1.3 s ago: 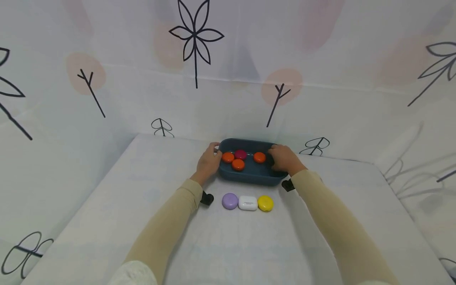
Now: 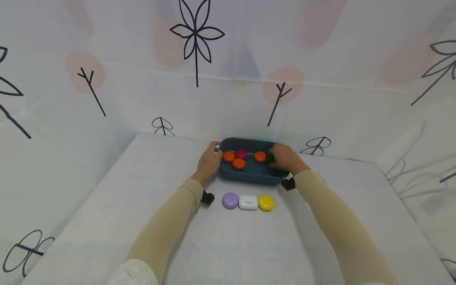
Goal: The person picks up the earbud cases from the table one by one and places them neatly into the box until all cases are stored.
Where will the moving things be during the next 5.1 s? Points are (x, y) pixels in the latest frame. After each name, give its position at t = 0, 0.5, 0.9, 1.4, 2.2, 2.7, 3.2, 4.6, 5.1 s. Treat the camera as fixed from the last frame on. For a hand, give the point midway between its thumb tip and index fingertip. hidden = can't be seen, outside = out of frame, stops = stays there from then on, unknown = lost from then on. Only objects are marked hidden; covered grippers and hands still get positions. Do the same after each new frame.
black round earbud case: (271, 158) (271, 158) (270, 158) (270, 161) (274, 161) (278, 163) (281, 164) (285, 182) (286, 193)
right hand: (276, 161) (276, 161) (274, 161) (273, 164) (276, 163) (280, 165) (282, 166) (288, 184) (288, 196)

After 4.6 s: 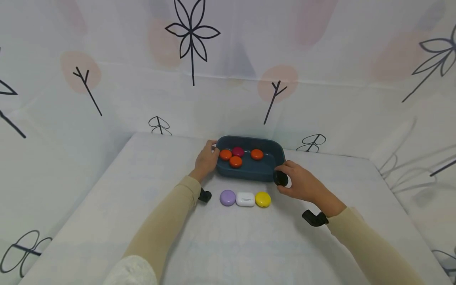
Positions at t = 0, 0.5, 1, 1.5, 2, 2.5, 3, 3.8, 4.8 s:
black round earbud case: (281, 178) (282, 190) (280, 196) (279, 199) stops
right hand: (283, 180) (284, 192) (283, 199) (281, 204) (280, 204) (277, 195) (278, 185) (276, 168) (271, 158)

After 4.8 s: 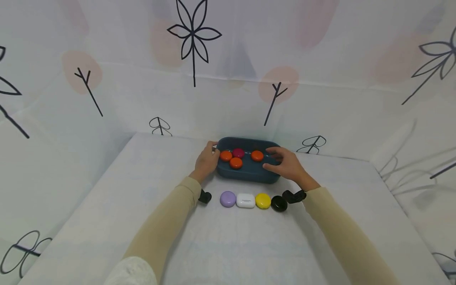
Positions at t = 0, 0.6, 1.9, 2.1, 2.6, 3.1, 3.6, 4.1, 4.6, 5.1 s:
right hand: (271, 159) (269, 155) (263, 156) (263, 155) (263, 155) (262, 157) (261, 157) (260, 155) stops

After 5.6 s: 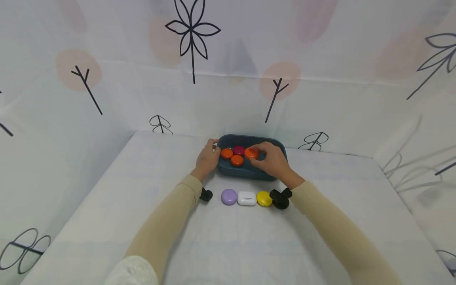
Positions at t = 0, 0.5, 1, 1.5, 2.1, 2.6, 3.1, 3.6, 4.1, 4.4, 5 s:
orange round earbud case: (251, 154) (247, 162) (239, 179) (235, 197) (232, 210) stops
right hand: (257, 156) (252, 165) (245, 182) (241, 202) (237, 215) (236, 217) (237, 216) (238, 206) (242, 187) (242, 182) (242, 173)

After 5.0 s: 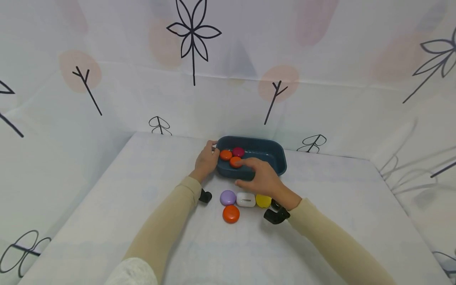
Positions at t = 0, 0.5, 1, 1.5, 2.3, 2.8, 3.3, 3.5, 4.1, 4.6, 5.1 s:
right hand: (242, 174) (242, 166) (242, 159) (242, 157) (241, 160) (239, 161) (239, 161) (239, 160) (240, 158) (245, 158) (245, 163)

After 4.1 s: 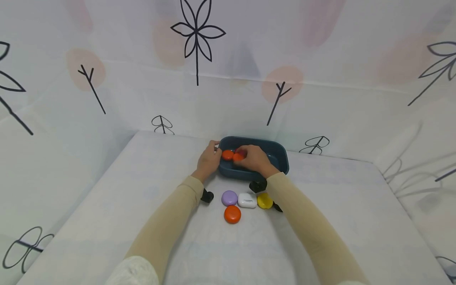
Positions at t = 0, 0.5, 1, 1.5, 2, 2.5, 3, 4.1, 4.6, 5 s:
orange round earbud case: (239, 158) (243, 157) (245, 162) (247, 172) (250, 185) (250, 204) (250, 212) (250, 216) stops
right hand: (242, 158) (247, 158) (248, 164) (250, 174) (253, 188) (253, 207) (252, 216) (252, 220) (249, 212) (248, 202)

